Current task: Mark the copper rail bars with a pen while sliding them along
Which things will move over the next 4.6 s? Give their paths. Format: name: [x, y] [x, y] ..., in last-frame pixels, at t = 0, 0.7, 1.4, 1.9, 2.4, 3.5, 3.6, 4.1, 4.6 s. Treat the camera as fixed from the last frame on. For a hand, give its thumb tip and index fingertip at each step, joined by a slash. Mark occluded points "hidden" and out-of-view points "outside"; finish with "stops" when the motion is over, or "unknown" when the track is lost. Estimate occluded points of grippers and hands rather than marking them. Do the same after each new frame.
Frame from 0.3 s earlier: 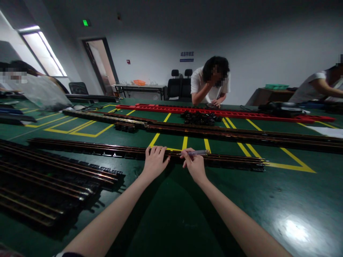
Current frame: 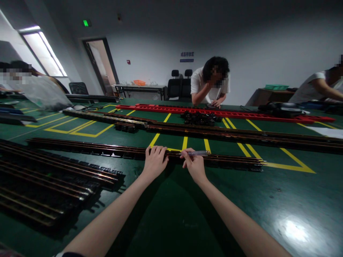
long black rail with copper bars: [145, 153] [141, 153] [138, 153] [137, 152] [137, 153] [136, 153] [136, 153] [136, 153] [132, 152]
left hand: [166, 156]/[167, 150] [162, 155]/[167, 149] [159, 156]/[167, 149] [158, 155]/[166, 149] [158, 155]/[165, 149] [163, 157]/[168, 150] [166, 157]/[168, 150] [167, 156]/[168, 151] [163, 155]/[168, 150]

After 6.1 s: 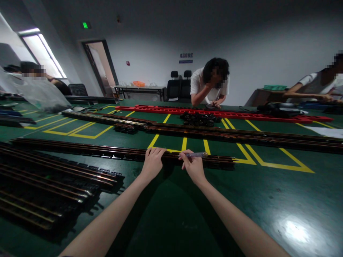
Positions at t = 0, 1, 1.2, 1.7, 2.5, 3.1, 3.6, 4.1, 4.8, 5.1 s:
long black rail with copper bars: [125, 153] [124, 153] [124, 153] [122, 153] [117, 152] [115, 152] [114, 152] [114, 152] [112, 152] [111, 152]
left hand: [157, 157]/[167, 151] [167, 157]/[167, 152] [167, 157]/[168, 151] [163, 157]/[168, 151] [158, 157]/[167, 150] [160, 157]/[167, 152] [167, 158]/[167, 152] [167, 158]/[168, 152] [164, 156]/[168, 151] [164, 157]/[168, 152]

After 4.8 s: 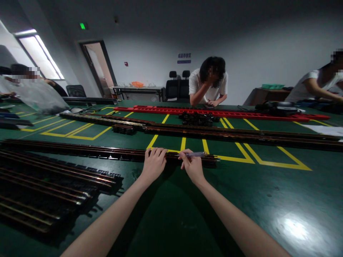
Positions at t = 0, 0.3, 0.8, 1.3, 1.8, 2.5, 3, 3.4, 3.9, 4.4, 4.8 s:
long black rail with copper bars: [111, 153] [110, 153] [109, 153] [109, 153] [110, 153] [109, 152] [114, 153] [116, 151] [111, 151] [115, 153] [121, 154]
translucent purple pen: [193, 155] [193, 154] [197, 154] [204, 155] [205, 154] [207, 155] [204, 158] [210, 156] [213, 156] [215, 157] [217, 157]
left hand: [163, 157]/[167, 151] [163, 157]/[167, 152] [163, 157]/[167, 153] [164, 157]/[167, 153] [164, 158]/[167, 153] [164, 157]/[168, 153] [163, 157]/[167, 154] [163, 158]/[166, 154] [163, 157]/[166, 154] [163, 159]/[167, 152] [174, 160]/[174, 151]
right hand: [180, 152]/[179, 157] [180, 152]/[179, 157] [184, 150]/[182, 156] [191, 149]/[188, 157] [191, 150]/[189, 157] [192, 154]/[192, 161] [192, 157]/[191, 162] [197, 154]/[195, 160] [199, 154]/[198, 161] [201, 154]/[200, 161] [201, 156]/[200, 160]

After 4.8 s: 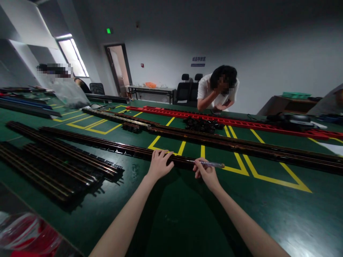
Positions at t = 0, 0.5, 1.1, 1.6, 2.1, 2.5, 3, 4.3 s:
translucent purple pen: [210, 164] [218, 171] [221, 169] [211, 164] [210, 165] [211, 164] [214, 163] [214, 162]
right hand: [194, 161]/[194, 165] [203, 164]/[201, 168] [204, 162]/[203, 167] [196, 161]/[196, 164] [195, 162]/[195, 165] [195, 161]/[196, 165] [199, 160]/[199, 166] [199, 160]/[199, 165]

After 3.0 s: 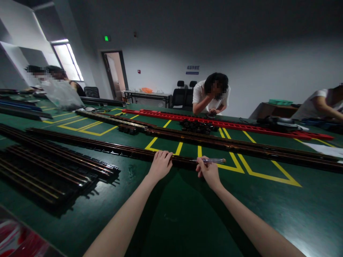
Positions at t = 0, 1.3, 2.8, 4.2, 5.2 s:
translucent purple pen: [211, 161] [211, 160] [223, 160] [238, 159] [195, 175]
right hand: [196, 157]/[197, 164] [196, 158]/[197, 163] [210, 154]/[208, 160] [225, 154]/[222, 159] [187, 167]/[191, 168]

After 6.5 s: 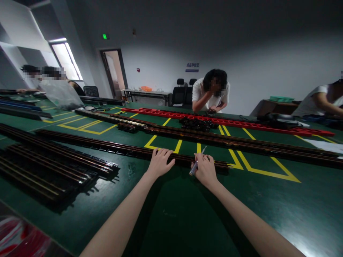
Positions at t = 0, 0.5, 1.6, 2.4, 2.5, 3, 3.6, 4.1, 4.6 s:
long black rail with copper bars: [134, 151] [141, 152] [153, 155] [166, 156] [168, 157] [176, 159] [186, 161] stops
right hand: [194, 163]/[194, 159] [197, 166]/[194, 156] [197, 165]/[195, 161] [198, 164]/[197, 161] [200, 164]/[197, 162] [195, 165]/[195, 160] [201, 167]/[197, 161] [195, 164]/[195, 161] [196, 165]/[194, 162]

